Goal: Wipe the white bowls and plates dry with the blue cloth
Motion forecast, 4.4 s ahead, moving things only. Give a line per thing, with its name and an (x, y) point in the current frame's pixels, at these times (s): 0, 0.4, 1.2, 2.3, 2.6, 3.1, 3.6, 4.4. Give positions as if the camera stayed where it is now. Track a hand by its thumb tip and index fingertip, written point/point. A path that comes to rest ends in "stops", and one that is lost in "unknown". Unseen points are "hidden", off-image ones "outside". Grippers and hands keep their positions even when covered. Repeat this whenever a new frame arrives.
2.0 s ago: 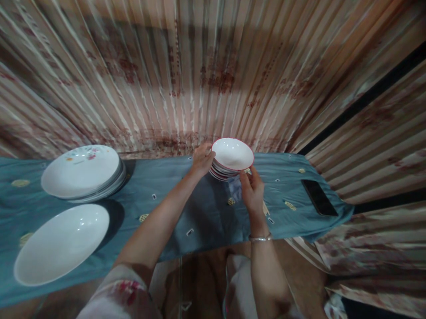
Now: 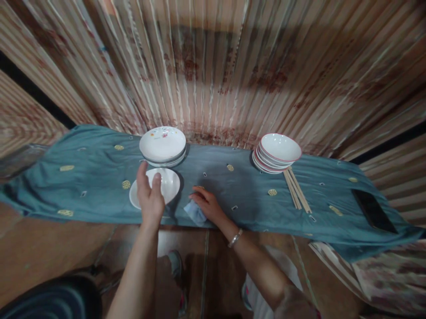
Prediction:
white bowl with red flower pattern: (158, 188) (156, 189) (217, 182) (229, 185) (227, 184) (228, 183) (229, 183) (231, 184)
light blue cloth: (195, 212) (178, 207) (233, 208) (238, 181) (236, 182) (224, 184) (219, 186) (222, 176)
left hand: (159, 173)/(148, 162) (139, 180)/(130, 174) unknown
right hand: (191, 196)/(189, 190) (174, 190)/(172, 188) (232, 192)/(227, 192) (245, 184)/(242, 175) (240, 185)/(238, 171) (232, 193)/(226, 187) (223, 200)/(214, 196) (223, 192)/(216, 179)

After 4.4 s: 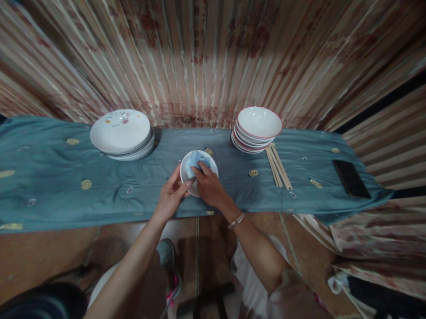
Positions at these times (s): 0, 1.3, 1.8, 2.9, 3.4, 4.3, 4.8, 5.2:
white bowl with red flower pattern: (199, 174) (198, 174) (200, 174) (203, 175) (203, 177) (201, 185) (200, 180) (198, 175)
light blue cloth: (197, 164) (190, 177) (189, 166) (209, 163) (211, 165) (205, 166) (210, 167) (209, 169)
left hand: (193, 181)/(183, 164) (191, 179)/(183, 164) (192, 181)/(185, 164) (196, 187)/(187, 165) (195, 188)/(188, 168) (187, 184)/(191, 183) (188, 185)/(189, 181) (186, 183)/(186, 180)
right hand: (199, 181)/(191, 167) (199, 188)/(189, 189) (194, 177)/(181, 165) (212, 168)/(208, 154) (216, 170)/(212, 158) (210, 170)/(203, 159) (215, 170)/(208, 161) (215, 174)/(207, 168)

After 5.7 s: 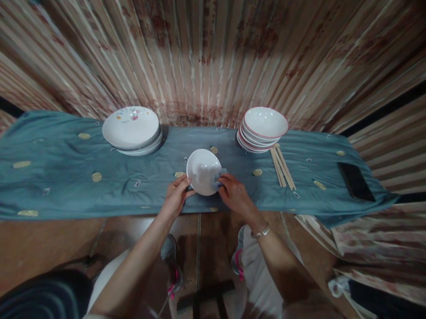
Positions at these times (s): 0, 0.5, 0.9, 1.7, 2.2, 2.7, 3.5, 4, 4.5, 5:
light blue cloth: (218, 178) (200, 191) (203, 191) (204, 165) (189, 169) (192, 179) (196, 165) (188, 168) (196, 155) (206, 160)
right hand: (222, 187)/(213, 183) (205, 197)/(197, 192) (204, 192)/(197, 192) (204, 167)/(200, 162) (194, 171)/(184, 169) (198, 180)/(191, 183) (197, 174)/(187, 169) (193, 173)/(182, 170) (196, 168)/(189, 156) (210, 174)/(203, 168)

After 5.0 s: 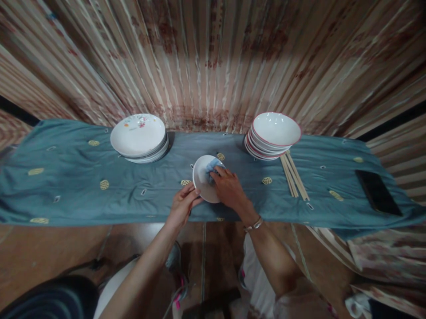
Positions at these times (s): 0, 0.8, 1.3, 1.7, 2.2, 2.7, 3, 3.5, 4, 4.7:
light blue cloth: (213, 167) (201, 178) (207, 173) (208, 183) (200, 184) (207, 161) (217, 162) (220, 186) (204, 195) (213, 190)
left hand: (201, 189)/(201, 182) (201, 189)/(201, 183) (200, 188)/(199, 184) (199, 188)/(198, 184) (199, 188)/(199, 183) (203, 191)/(201, 183) (203, 191)/(201, 183) (200, 189)/(196, 183) (198, 187)/(197, 187) (202, 190)/(192, 175)
right hand: (217, 182)/(209, 175) (207, 188)/(194, 179) (212, 185)/(202, 176) (215, 189)/(203, 189) (206, 188)/(194, 185) (208, 175)/(202, 160) (218, 177)/(212, 165) (224, 191)/(216, 190) (204, 199)/(198, 190) (219, 196)/(206, 188)

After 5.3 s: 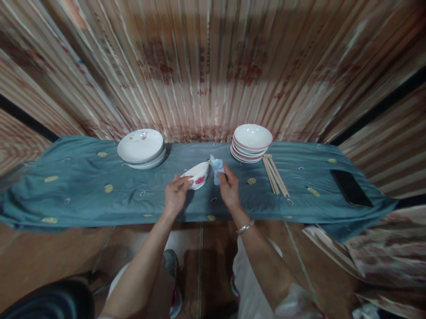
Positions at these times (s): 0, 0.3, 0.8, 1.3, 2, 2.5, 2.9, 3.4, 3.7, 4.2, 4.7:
white bowl with red flower pattern: (196, 176) (199, 174) (197, 175) (196, 176) (198, 175) (188, 173) (187, 176) (186, 175) (186, 174) (193, 170) (197, 173)
light blue cloth: (217, 168) (196, 174) (205, 171) (201, 167) (209, 165) (207, 170) (205, 174) (201, 179) (192, 185) (192, 179) (196, 170)
left hand: (194, 180)/(193, 180) (192, 178)/(190, 178) (189, 178)/(187, 179) (191, 179)/(188, 180) (189, 179)/(188, 180) (175, 176)/(175, 171) (174, 176)/(178, 169) (171, 174)/(177, 167) (172, 173)/(178, 166) (181, 175)/(181, 173) (187, 175)/(187, 175)
right hand: (219, 173)/(214, 161) (190, 192)/(185, 176) (207, 171)/(205, 157) (200, 177)/(197, 162) (210, 161)/(205, 157) unknown

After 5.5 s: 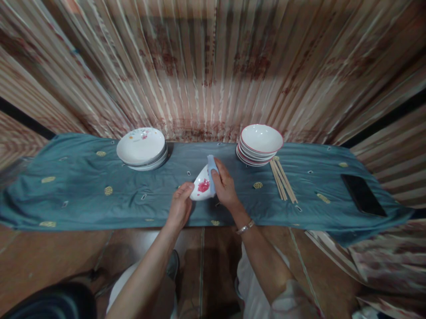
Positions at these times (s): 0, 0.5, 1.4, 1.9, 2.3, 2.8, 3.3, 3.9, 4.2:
white bowl with red flower pattern: (204, 183) (203, 181) (201, 181) (201, 183) (203, 182) (202, 181) (203, 183) (197, 187) (195, 185)
light blue cloth: (212, 170) (218, 173) (197, 174) (198, 172) (216, 170) (219, 175) (221, 171) (209, 175) (213, 178)
left hand: (196, 184)/(195, 189) (191, 184)/(189, 189) (192, 185)/(192, 184) (193, 185)/(192, 188) (191, 186)/(190, 191) (188, 183)/(186, 188) (187, 184)/(186, 179) (185, 182)/(184, 192) (180, 181)/(181, 188)
right hand: (213, 170)/(209, 158) (220, 165)/(213, 164) (192, 189)/(185, 176) (199, 181)/(194, 168) (217, 165)/(211, 162) (220, 167)/(214, 169) (220, 165)/(215, 166) (209, 170)/(203, 166) (213, 168)/(206, 168)

